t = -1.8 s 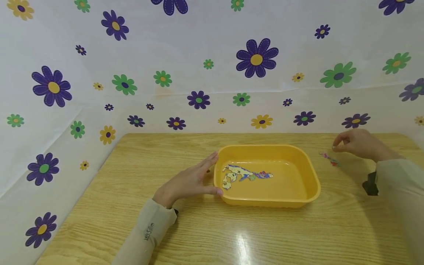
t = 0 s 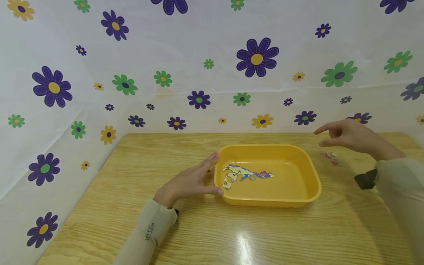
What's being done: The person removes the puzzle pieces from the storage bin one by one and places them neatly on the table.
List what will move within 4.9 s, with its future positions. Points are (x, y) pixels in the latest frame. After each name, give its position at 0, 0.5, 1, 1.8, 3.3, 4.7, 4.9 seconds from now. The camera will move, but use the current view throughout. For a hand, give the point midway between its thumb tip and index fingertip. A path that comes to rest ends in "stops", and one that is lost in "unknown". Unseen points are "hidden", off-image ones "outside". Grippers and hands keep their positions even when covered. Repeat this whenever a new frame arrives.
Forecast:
right hand: (315, 140) (306, 138) (295, 136) (274, 138) (262, 164) (265, 174) (265, 174)

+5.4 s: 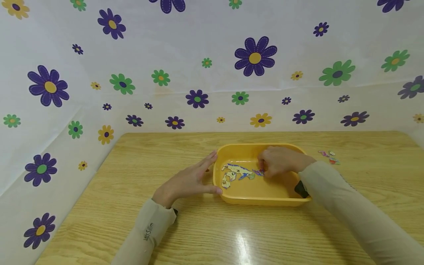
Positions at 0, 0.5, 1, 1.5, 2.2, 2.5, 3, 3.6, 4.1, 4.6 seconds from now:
purple and red puzzle piece: (260, 173) (257, 163) (261, 153) (269, 147) (288, 141) (293, 139) (305, 141) (324, 149) (338, 152) (340, 153)
right hand: (264, 172) (260, 162) (263, 155) (271, 148) (289, 143) (295, 142) (306, 145) (325, 151) (340, 154) unknown

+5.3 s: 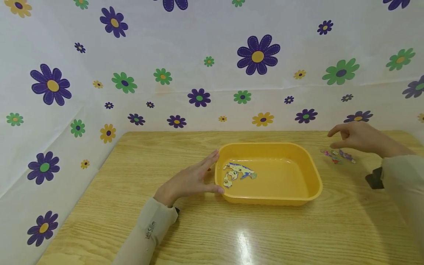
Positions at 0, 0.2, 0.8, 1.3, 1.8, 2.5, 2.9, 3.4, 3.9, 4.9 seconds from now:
right hand: (325, 142) (321, 140) (303, 138) (293, 137) (283, 137) (268, 141) (260, 145) (253, 155) (252, 168) (254, 176)

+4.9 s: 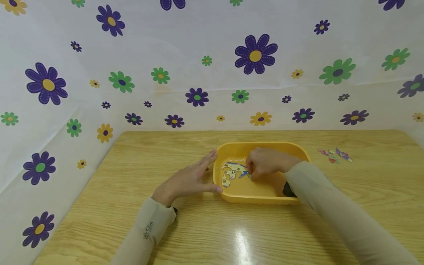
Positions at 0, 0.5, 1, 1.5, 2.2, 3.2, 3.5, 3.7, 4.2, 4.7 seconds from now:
small round green puzzle piece: (250, 176) (248, 173) (253, 159) (264, 147) (282, 138) (309, 136) (316, 135) (320, 136) (322, 143) (322, 146)
right hand: (252, 176) (250, 172) (255, 160) (266, 150) (283, 142) (309, 139) (316, 139) (320, 139) (323, 144) (324, 142)

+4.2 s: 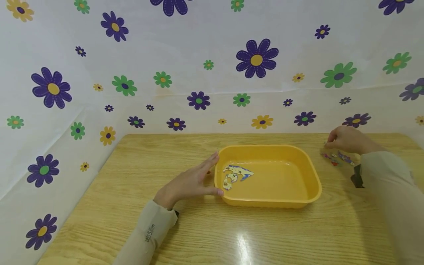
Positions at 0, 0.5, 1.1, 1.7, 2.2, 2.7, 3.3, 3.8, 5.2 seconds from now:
right hand: (325, 147) (326, 144) (319, 134) (310, 128) (299, 129) (287, 133) (271, 137) (259, 144) (238, 163)

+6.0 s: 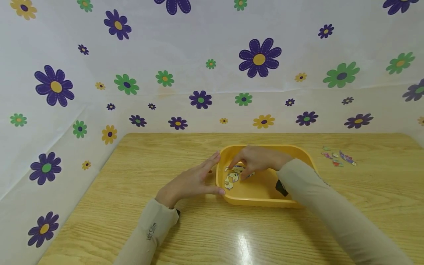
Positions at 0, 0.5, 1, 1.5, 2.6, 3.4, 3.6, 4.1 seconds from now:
small cream patterned puzzle piece: (234, 177) (234, 177) (234, 177) (234, 176) (238, 160) (256, 150) (261, 148) (272, 144)
right hand: (235, 174) (235, 176) (234, 176) (235, 177) (239, 161) (256, 150) (260, 149) (270, 146)

